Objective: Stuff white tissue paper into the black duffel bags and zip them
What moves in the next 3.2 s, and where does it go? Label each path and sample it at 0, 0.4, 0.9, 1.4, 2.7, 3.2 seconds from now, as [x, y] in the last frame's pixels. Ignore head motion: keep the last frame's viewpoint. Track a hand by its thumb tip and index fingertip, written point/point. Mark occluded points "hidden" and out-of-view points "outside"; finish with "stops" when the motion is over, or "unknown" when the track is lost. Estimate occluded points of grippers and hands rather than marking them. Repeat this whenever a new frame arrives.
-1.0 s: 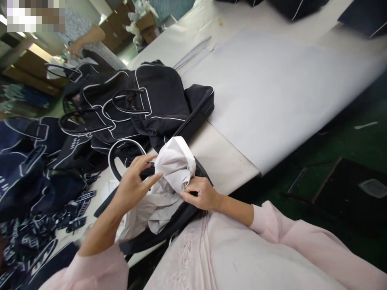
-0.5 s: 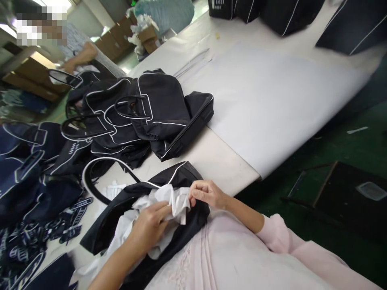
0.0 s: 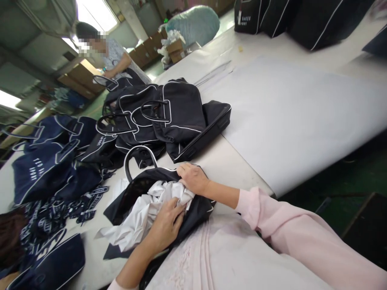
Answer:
black duffel bag with white piping: [158, 214] [160, 208] [155, 219] [161, 205] [163, 196] [166, 198]
crumpled white tissue paper: [146, 213] [142, 209] [140, 227] [148, 218] [148, 206] [148, 206]
left hand: [182, 212]/[188, 211] [183, 200]/[189, 198] [180, 193]/[185, 195] unknown
right hand: [180, 176]/[179, 175] [179, 166]/[177, 164] [189, 179]/[186, 181] [201, 174]/[195, 173] [217, 174]/[212, 171] [210, 185]/[203, 181]

